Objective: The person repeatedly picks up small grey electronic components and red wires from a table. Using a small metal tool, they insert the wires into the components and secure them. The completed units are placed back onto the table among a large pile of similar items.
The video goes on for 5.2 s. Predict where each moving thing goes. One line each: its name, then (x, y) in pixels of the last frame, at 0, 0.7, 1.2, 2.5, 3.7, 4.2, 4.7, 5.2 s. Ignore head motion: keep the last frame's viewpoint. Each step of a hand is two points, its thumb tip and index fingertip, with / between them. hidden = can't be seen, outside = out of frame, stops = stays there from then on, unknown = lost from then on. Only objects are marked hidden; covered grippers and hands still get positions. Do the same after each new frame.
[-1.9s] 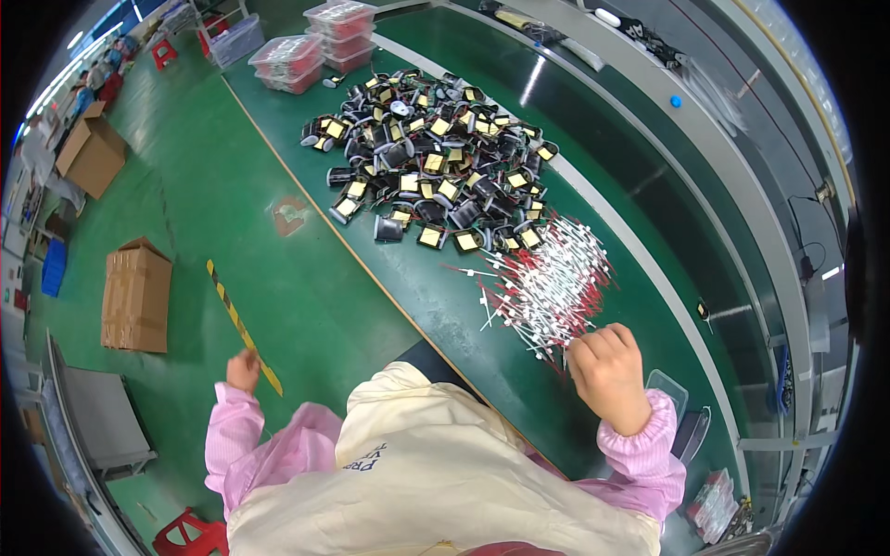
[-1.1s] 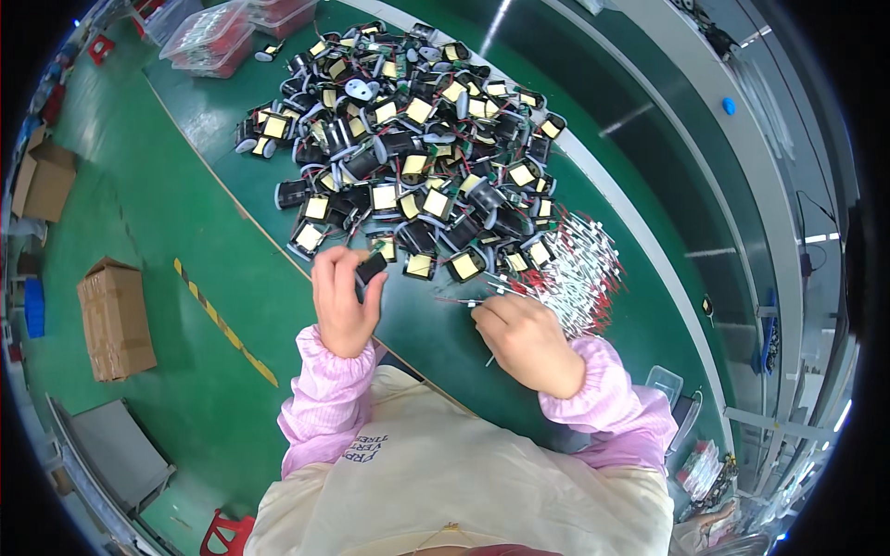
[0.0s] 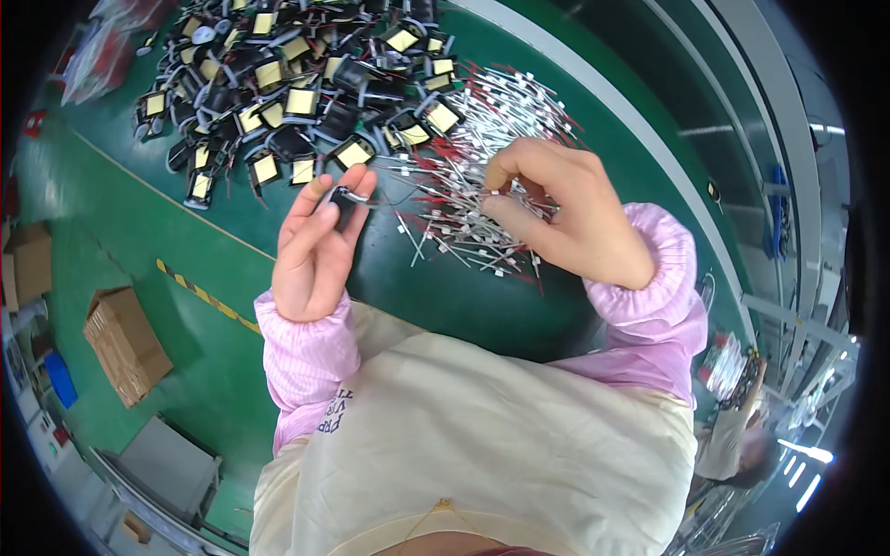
black component with grey end cap: (341, 206) (351, 317) (358, 299) (364, 309) (377, 278) (387, 260) (374, 264) (353, 224)
white-sleeved red wire: (489, 195) (459, 227) (473, 225) (506, 221) (524, 202) (536, 201) (531, 205) (546, 190)
left hand: (328, 211)/(327, 177) (432, 276)/(402, 232) (417, 255)/(402, 244) (432, 273)/(434, 267) (449, 254)/(447, 245) (453, 242)/(456, 233) (446, 242)/(448, 237) (428, 230)/(401, 192)
right hand: (496, 206)/(506, 189) (448, 241)/(443, 231) (438, 247)/(439, 225) (459, 284)/(452, 246) (465, 252)/(464, 233) (475, 236)/(475, 218) (467, 236)/(471, 220) (477, 225)/(486, 205)

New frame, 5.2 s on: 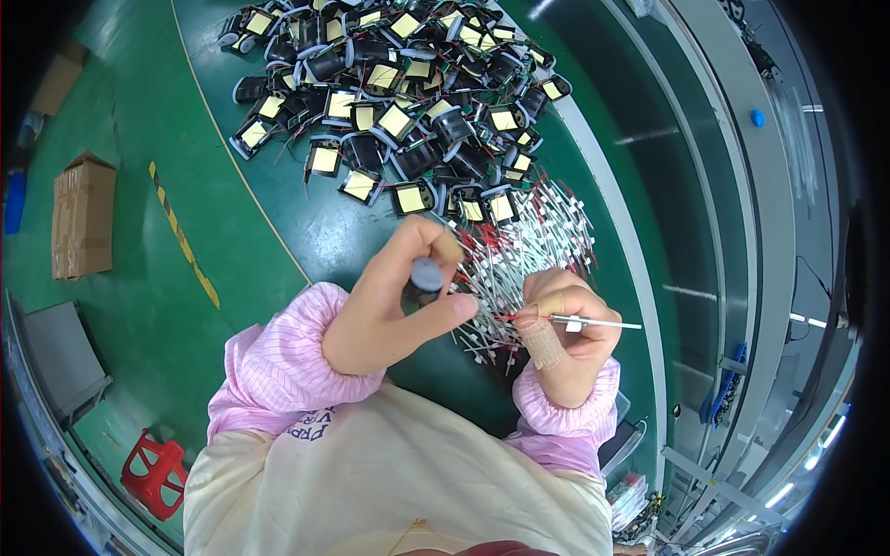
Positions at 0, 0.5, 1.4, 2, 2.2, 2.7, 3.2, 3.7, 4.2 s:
black component with grey end cap: (426, 279) (468, 299) (476, 330) stops
white-sleeved red wire: (574, 320) (584, 317) (572, 367) (559, 359) stops
left hand: (462, 306)/(456, 262) (472, 328)/(487, 281) (467, 340)/(491, 295) (467, 342)/(492, 299) stops
right hand: (506, 322)/(522, 310) (513, 311)/(526, 302) (502, 341)/(524, 335) (505, 334)/(520, 332) (502, 333)/(519, 331) (512, 333)/(521, 332) (501, 333)/(520, 329) stops

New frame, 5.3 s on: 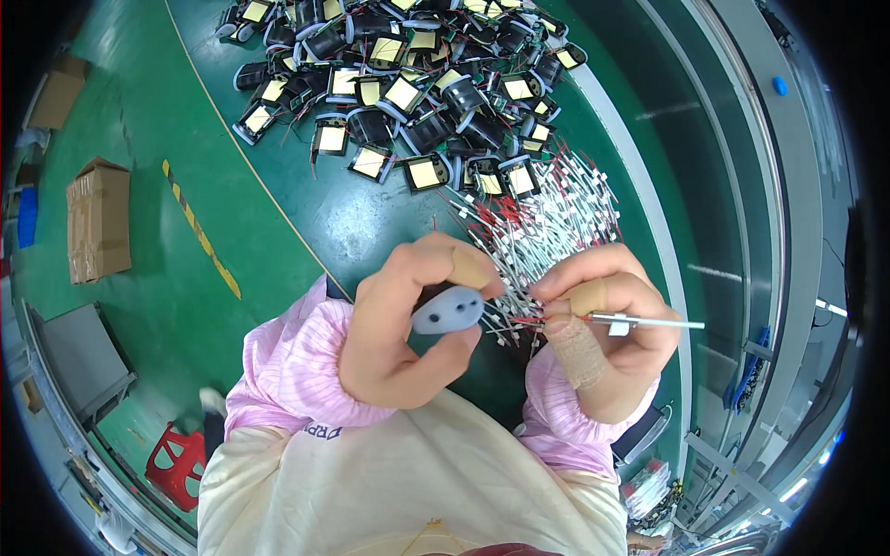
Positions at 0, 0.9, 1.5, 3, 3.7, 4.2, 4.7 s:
black component with grey end cap: (448, 311) (454, 334) (493, 334) (478, 319) stops
white-sleeved red wire: (620, 321) (618, 339) (624, 343) (567, 361) (561, 361) (558, 360) (554, 358)
left hand: (483, 333)/(481, 286) (508, 337)/(530, 313) (497, 408)/(492, 298) (482, 386)/(478, 292) (484, 386)/(491, 292) stops
right hand: (534, 319)/(549, 306) (536, 332)/(557, 318) (540, 333)/(561, 325) (504, 331)/(545, 322) (515, 325)/(541, 327) (512, 331)/(534, 328) (508, 332)/(535, 326)

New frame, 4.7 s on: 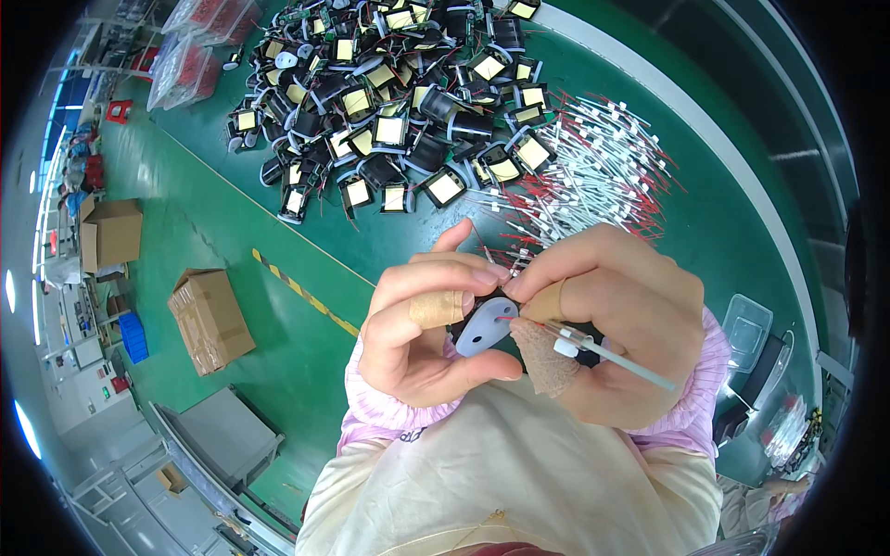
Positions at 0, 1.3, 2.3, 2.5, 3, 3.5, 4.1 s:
left hand: (521, 384)/(473, 299) (530, 368)/(486, 283) (535, 366)/(494, 288) (535, 369)/(495, 291) (534, 383)/(490, 298) (530, 386)/(487, 306) (537, 376)/(493, 303)

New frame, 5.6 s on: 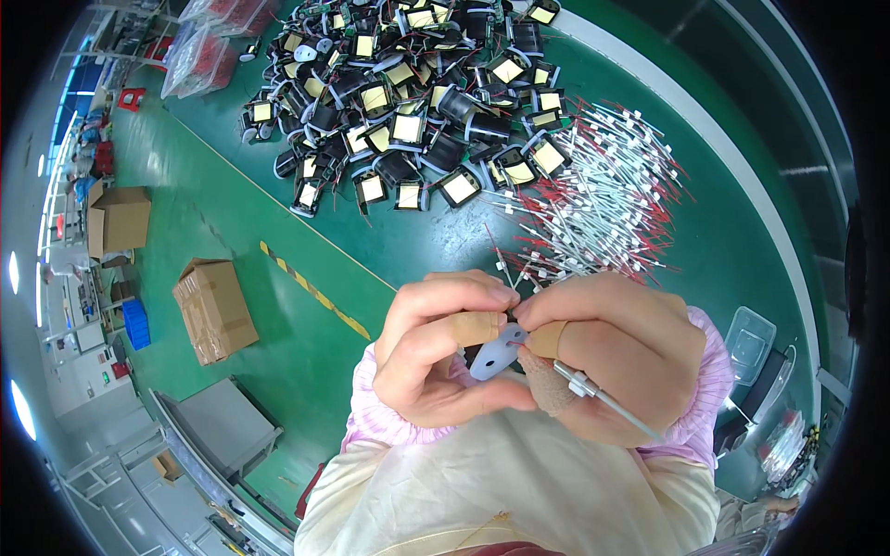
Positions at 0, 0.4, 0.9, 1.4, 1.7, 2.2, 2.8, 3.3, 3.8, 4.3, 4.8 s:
black component with grey end cap: (495, 352) (516, 364) (505, 375) (508, 364) (505, 350) (498, 343) (487, 310) (414, 328) (378, 328) (377, 327) (416, 318)
white-sleeved red wire: (583, 382) (589, 397) (590, 402) (587, 399) (587, 397) (585, 403) (562, 335) (519, 313) (517, 306) (512, 319) hidden
left hand: (538, 403)/(498, 319) (520, 386)/(488, 331) (526, 389)/(497, 341) (528, 382)/(506, 339) (531, 378)/(503, 342) (535, 379)/(504, 347) (524, 352)/(493, 264) (525, 349)/(485, 283) (512, 359)/(478, 284) (477, 343)/(485, 294) (495, 329)/(492, 294)
right hand: (532, 341)/(541, 340) (539, 350)/(551, 347) (544, 370)/(560, 349) (551, 370)/(563, 344) (548, 366)/(560, 340) (551, 378)/(565, 343) (513, 349)/(527, 283) (528, 325)/(526, 304) (516, 325)/(516, 301) (515, 333)/(509, 311) (525, 322)/(521, 306)

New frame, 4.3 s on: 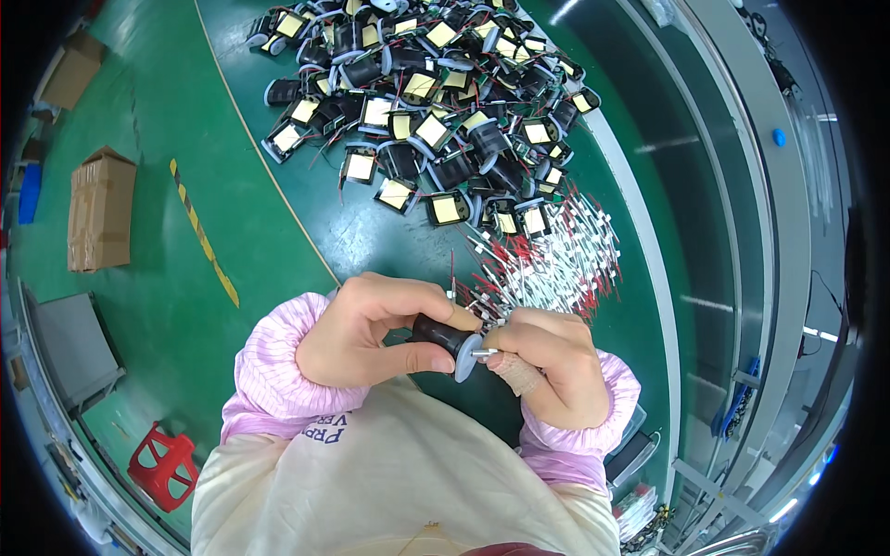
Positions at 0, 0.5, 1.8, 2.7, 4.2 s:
black component with grey end cap: (449, 342) (455, 337) (655, 235) stops
black component with grey end cap: (446, 208) (446, 208) (443, 224) (441, 295) (449, 304)
white-sleeved red wire: hidden hidden hidden (515, 321) (537, 347)
left hand: (446, 366)/(471, 324) (461, 357)/(478, 327) (434, 246)/(445, 200) (476, 325)/(482, 304) (476, 348)/(494, 338)
right hand: (482, 366)/(486, 345) (483, 357)/(487, 342) (450, 298)/(466, 293) (501, 326)/(514, 317) (481, 358)/(498, 336)

